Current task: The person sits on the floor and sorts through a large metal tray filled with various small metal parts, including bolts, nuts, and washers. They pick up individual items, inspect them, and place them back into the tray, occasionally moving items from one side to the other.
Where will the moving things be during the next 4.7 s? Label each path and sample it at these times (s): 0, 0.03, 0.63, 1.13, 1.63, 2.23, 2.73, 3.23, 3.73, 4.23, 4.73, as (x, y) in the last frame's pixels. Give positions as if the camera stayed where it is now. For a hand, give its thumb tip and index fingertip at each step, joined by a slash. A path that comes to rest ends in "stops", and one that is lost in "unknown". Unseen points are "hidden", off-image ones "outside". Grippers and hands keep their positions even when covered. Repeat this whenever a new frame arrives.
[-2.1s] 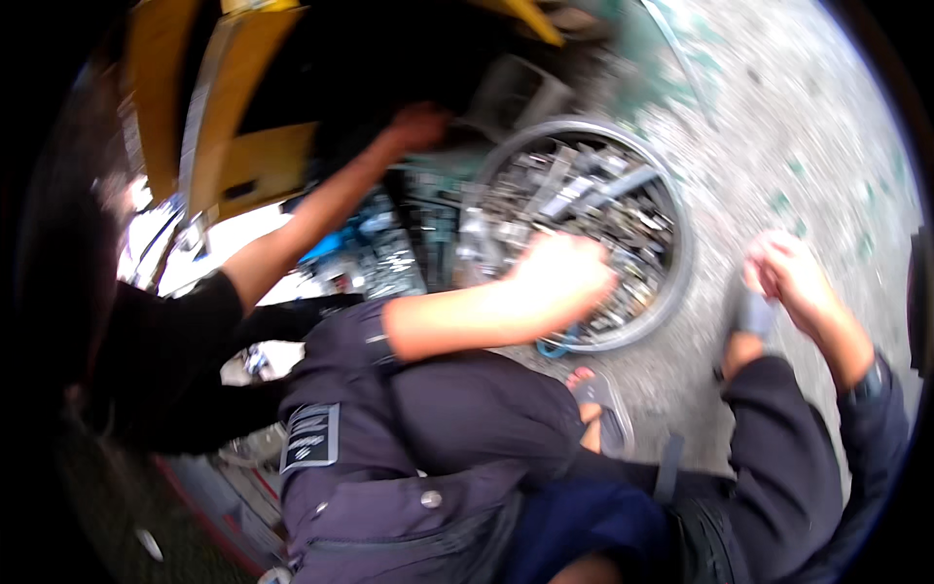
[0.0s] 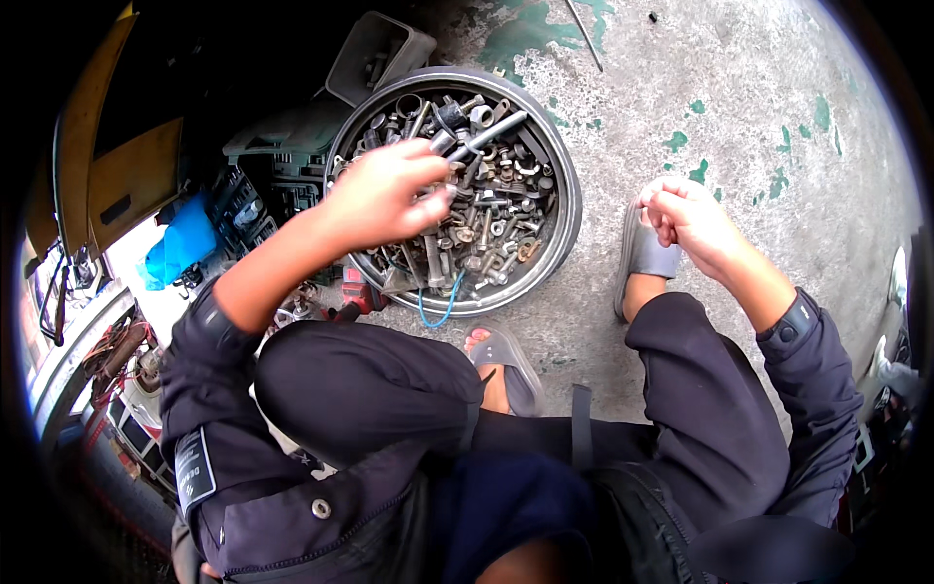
left hand: (445, 197)/(444, 185) (418, 188)/(416, 178) (492, 257)/(495, 246) (516, 254)/(522, 243) (517, 258)/(518, 246) (472, 282)/(482, 272) (344, 187)/(347, 180) (510, 256)/(515, 243) (526, 251)/(530, 243) (522, 259)/(520, 247) (473, 185)/(466, 182)

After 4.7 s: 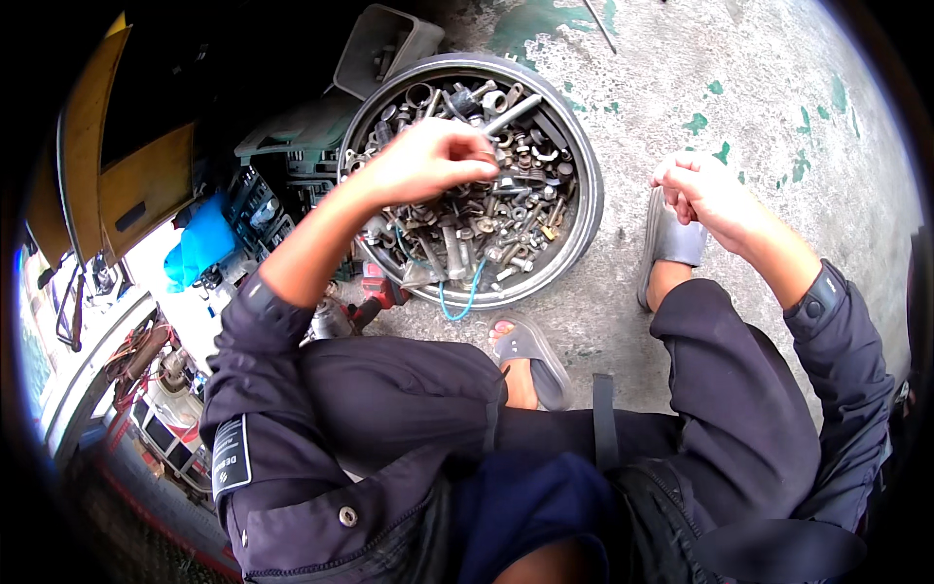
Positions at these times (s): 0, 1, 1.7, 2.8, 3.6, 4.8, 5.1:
left hand: (492, 172)/(485, 170) (620, 270)/(622, 241) (641, 262)/(642, 249) (398, 128)/(398, 115) (542, 232)/(552, 217) (512, 229)/(516, 219) (534, 229)/(545, 216)
right hand: (661, 175)/(657, 187) (677, 184)/(671, 192) (684, 186)/(678, 194) (684, 182)/(678, 190) (673, 197)/(669, 208) (681, 207)/(674, 220) (675, 200)/(667, 211)

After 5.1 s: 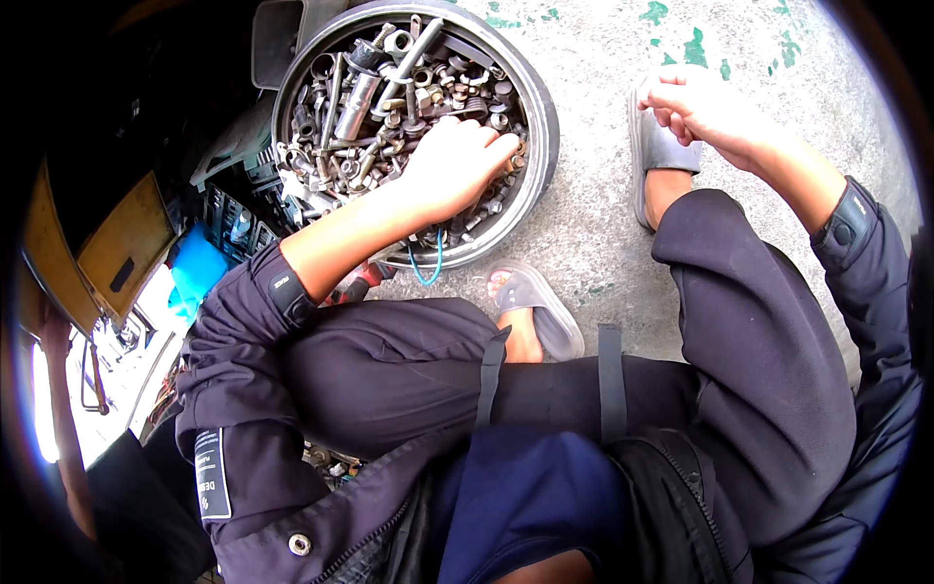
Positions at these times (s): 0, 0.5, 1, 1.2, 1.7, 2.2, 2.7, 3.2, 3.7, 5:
dark metal rod: hidden hidden hidden hidden hidden hidden hidden hidden (361, 140) (317, 172)
left hand: (494, 165)/(504, 149) (339, 63)/(334, 54) (381, 103)/(382, 73) (487, 195)/(500, 171) (508, 180)/(525, 139) (491, 188)/(503, 152) (460, 210)/(476, 176) (469, 143)/(473, 140) (342, 163)/(339, 150) (332, 199)/(327, 190)
right hand: (645, 95)/(642, 111) (642, 90)/(644, 106) (640, 91)/(639, 107) (631, 89)/(636, 103) (656, 104)/(659, 118) (656, 113)/(654, 129) (660, 107)/(653, 121) (493, 524)/(488, 513) (523, 387)/(514, 357) outside

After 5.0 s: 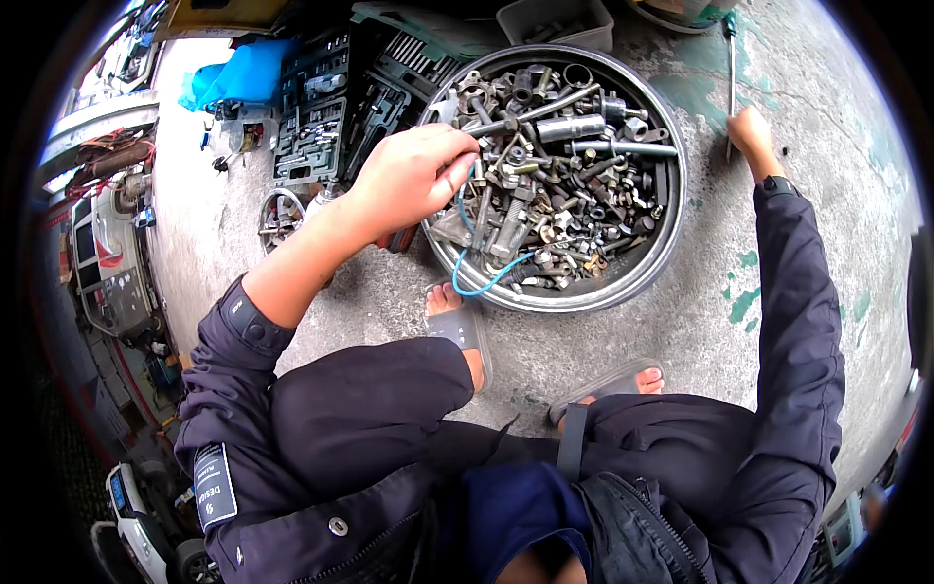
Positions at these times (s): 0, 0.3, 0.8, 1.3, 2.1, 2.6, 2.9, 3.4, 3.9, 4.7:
long screwdriver with green handle: (731, 73) (723, 63) (748, 119) (602, 91) (595, 176) (535, 151) (579, 161) (568, 156) (556, 151) (562, 156)
left hand: (468, 159)/(472, 149) (497, 173)/(503, 162) (461, 33)/(455, 31) outside (658, 190)/(624, 215) (609, 63)/(536, 112) (629, 106)/(584, 152) (618, 35)/(542, 77) (605, 93)/(558, 150) (622, 126)/(596, 165)
right hand: (732, 116)/(740, 119) (718, 115)/(722, 114) (734, 142)/(736, 160) (584, 274)/(605, 199) (581, 179)/(575, 167) (509, 165)/(508, 159) (571, 179)/(570, 178) (515, 133)/(510, 126) (577, 162)/(566, 160) (583, 192)/(575, 187)

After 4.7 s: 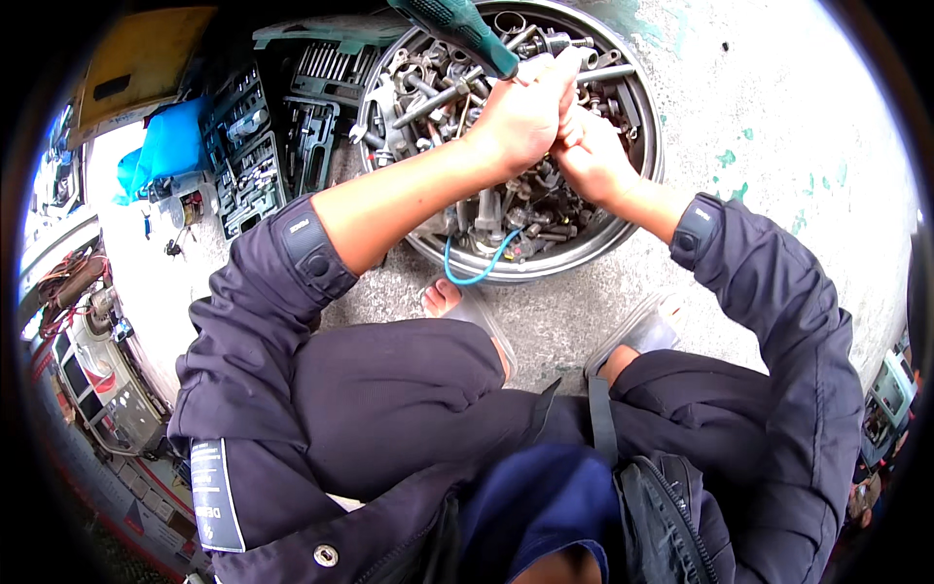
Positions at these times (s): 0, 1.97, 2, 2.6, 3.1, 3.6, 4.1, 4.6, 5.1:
long screwdriver with green handle: (531, 91) (551, 82) (571, 86) hidden hidden hidden hidden (542, 57) (504, 69)
left hand: (576, 51)/(562, 98) (601, 47)/(583, 91) (608, 54)/(591, 96) outside/(510, 0) (623, 21)/(596, 59) outside/(537, 2) (624, 15)/(601, 54) outside/(565, 44) outside/(557, 22)
right hand: (552, 135)/(542, 133) (553, 124)/(539, 121) (552, 127)/(539, 127) (496, 83)/(508, 104) (525, 91)/(523, 116) (513, 78)/(508, 90) (506, 83)/(508, 106) (534, 100)/(529, 114) (450, 79)/(457, 94)

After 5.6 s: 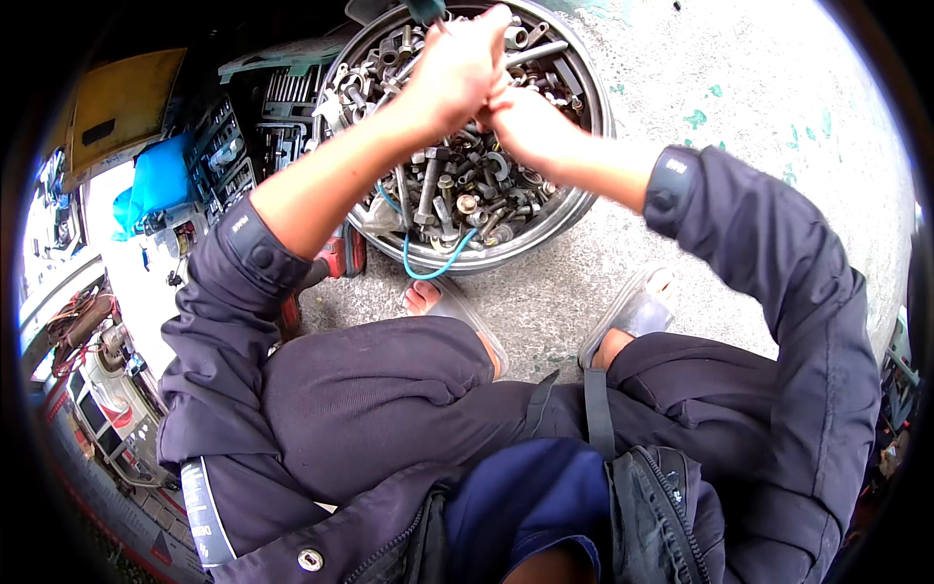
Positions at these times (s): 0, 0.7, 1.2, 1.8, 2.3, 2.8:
long screwdriver with green handle: (464, 61) (415, 47) hidden hidden hidden (433, 40)
left hand: outside/(472, 45) outside (536, 10)/(519, 38) outside outside/(508, 29) outside
right hand: (479, 109)/(471, 123) (369, 70)/(376, 92) (436, 92)/(439, 112) (453, 75)/(466, 98) (450, 85)/(475, 110) (403, 43)/(417, 70)

